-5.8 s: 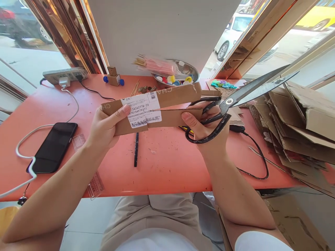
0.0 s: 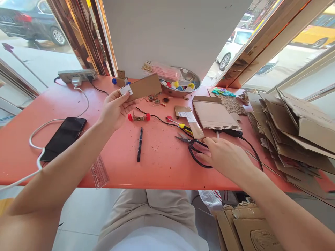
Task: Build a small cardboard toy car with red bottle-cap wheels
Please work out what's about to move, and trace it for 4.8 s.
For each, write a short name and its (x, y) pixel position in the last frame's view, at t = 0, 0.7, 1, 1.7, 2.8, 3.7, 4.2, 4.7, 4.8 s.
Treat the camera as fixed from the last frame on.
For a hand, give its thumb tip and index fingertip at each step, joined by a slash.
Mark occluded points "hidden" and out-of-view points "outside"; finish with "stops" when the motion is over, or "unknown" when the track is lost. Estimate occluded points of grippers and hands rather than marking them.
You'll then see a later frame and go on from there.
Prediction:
black-handled scissors: (195, 146) (201, 139) stops
small cardboard strip with label scrap: (141, 88) (140, 87) (140, 97) (139, 103) stops
left hand: (133, 91)/(128, 91) (133, 107)/(128, 102) (135, 119)/(137, 108) (135, 121)/(139, 110) (136, 120)/(138, 112) stops
right hand: (200, 149)/(201, 151) (142, 95)/(146, 99) (142, 102)/(146, 105) (143, 107)/(146, 109) (147, 111)/(140, 115) (145, 108)/(150, 112) stops

